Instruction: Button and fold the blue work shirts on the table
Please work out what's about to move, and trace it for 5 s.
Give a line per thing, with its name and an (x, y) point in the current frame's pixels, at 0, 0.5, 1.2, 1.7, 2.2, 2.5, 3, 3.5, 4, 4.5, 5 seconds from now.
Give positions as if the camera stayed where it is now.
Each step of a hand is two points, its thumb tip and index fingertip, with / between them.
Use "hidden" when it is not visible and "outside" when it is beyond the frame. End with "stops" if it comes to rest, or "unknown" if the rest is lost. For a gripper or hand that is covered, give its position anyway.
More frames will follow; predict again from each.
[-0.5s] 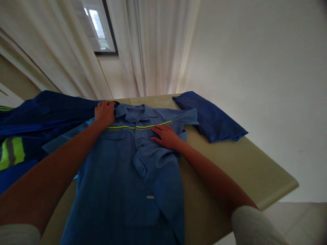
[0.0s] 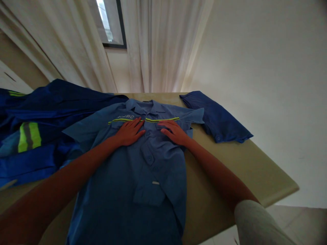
light blue short-sleeved work shirt: (138, 155) (134, 158) (139, 161) (142, 161) (142, 162) (139, 164) (145, 161) (147, 158) (145, 157) (146, 158) (145, 160)
left hand: (145, 131)/(144, 122) (145, 129)/(144, 120) (142, 130)/(146, 124) (143, 130)/(148, 127) (150, 129)/(150, 129) (149, 132)/(152, 130) (146, 128)/(148, 130) (147, 129)/(148, 129) (147, 128)/(148, 127) (147, 127)/(149, 127) (154, 137)/(149, 140)
right hand: (159, 133)/(156, 126) (199, 155)/(193, 135) (200, 172)/(196, 158) (238, 212)/(241, 214) (224, 199)/(221, 190) (190, 244)/(178, 216) (150, 136)/(149, 134) (149, 133)/(150, 133) (149, 131)/(149, 132) (150, 128)/(152, 132) (153, 156)/(155, 151)

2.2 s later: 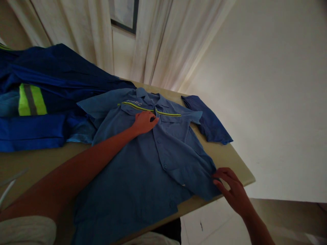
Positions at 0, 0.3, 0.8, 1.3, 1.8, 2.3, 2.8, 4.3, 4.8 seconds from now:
light blue short-sleeved work shirt: (146, 148) (147, 149) (149, 147) (150, 146) (149, 144) (150, 145) (150, 146) (150, 148) (152, 146)
left hand: (156, 120)/(155, 120) (156, 122)/(158, 121) (154, 118)/(154, 121) (154, 119)/(154, 120) (154, 118)/(155, 118) (156, 118)/(157, 118) (161, 127)/(155, 129) (172, 139)/(163, 142) (178, 148)/(166, 154)
right hand: (212, 181)/(209, 176) (196, 204)/(183, 189) (158, 126)/(157, 124) (155, 124)/(154, 124) (156, 121)/(155, 123) (157, 119)/(157, 123) (159, 144)/(160, 140) (168, 168)/(167, 165) (171, 162)/(168, 161)

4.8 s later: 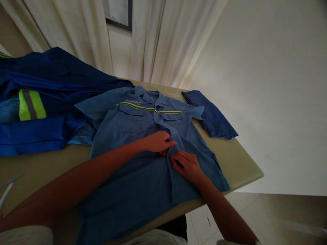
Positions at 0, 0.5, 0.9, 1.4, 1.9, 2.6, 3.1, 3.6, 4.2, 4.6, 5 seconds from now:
light blue short-sleeved work shirt: (152, 144) (154, 140) (159, 143) (159, 145) (160, 146) (160, 144) (161, 160) (161, 164) (161, 163) (164, 163) (164, 166)
left hand: (178, 145)/(166, 152) (180, 141)/(171, 148) (175, 138)/(169, 147) (175, 146)/(167, 151) (166, 150)/(164, 153) (169, 159)/(171, 153) (100, 234)/(94, 201) outside/(102, 236) (172, 207)/(168, 180) (179, 212)/(174, 183) (115, 240)/(108, 203)
right hand: (172, 160)/(169, 159) (175, 156)/(172, 157) (173, 155)/(171, 154) (172, 152)/(171, 149) (170, 158)/(169, 155) (171, 154)/(173, 153) (212, 160)/(209, 156) (223, 188)/(218, 176) (172, 186)/(171, 179) (175, 185)/(173, 178) (175, 186)/(173, 180)

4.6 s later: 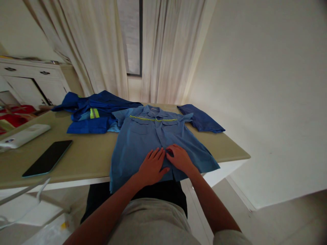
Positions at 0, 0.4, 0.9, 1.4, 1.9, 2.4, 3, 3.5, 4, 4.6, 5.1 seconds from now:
left hand: (168, 167)/(167, 153) (130, 178)/(126, 157) (119, 184)/(128, 172) (112, 181)/(121, 164) (107, 187)/(129, 172) (101, 186)/(124, 173) (143, 169)/(146, 158) (162, 159)/(162, 149) (164, 138)/(163, 139) (158, 134)/(156, 132) (157, 135)/(157, 134)
right hand: (166, 154)/(166, 151) (167, 155)/(166, 152) (167, 155)/(167, 152) (167, 154)/(166, 152) (163, 157)/(166, 151) (164, 156)/(164, 154) (155, 144)/(158, 141) (164, 132)/(163, 131) (168, 130)/(165, 132) (167, 132)/(166, 135) (160, 135)/(160, 133)

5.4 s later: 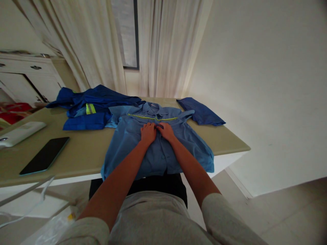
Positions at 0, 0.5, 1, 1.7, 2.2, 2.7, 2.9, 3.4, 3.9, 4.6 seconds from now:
right hand: (157, 127)/(156, 126) (160, 124)/(161, 126) (159, 125)/(160, 125) (158, 126)/(157, 129) (157, 129)/(156, 128) (158, 127)/(158, 126) (158, 127)/(158, 127) (158, 125)/(157, 127) (160, 123)/(161, 125) (167, 132)/(166, 135)

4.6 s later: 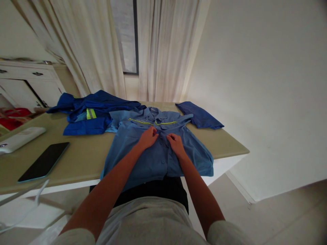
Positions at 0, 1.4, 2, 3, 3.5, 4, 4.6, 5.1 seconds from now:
left hand: (158, 135)/(158, 132) (158, 144)/(159, 144) (158, 145)/(160, 145) (158, 144)/(159, 142) (157, 144)/(158, 141) (157, 142)/(159, 141) (159, 145)/(159, 144) (161, 145)/(162, 145)
right hand: (167, 135)/(166, 138) (162, 144)/(161, 144) (162, 144)/(161, 144) (161, 144)/(160, 144) (161, 144)/(161, 144) (163, 142)/(160, 143) (162, 144)/(161, 144) (164, 140)/(163, 141)

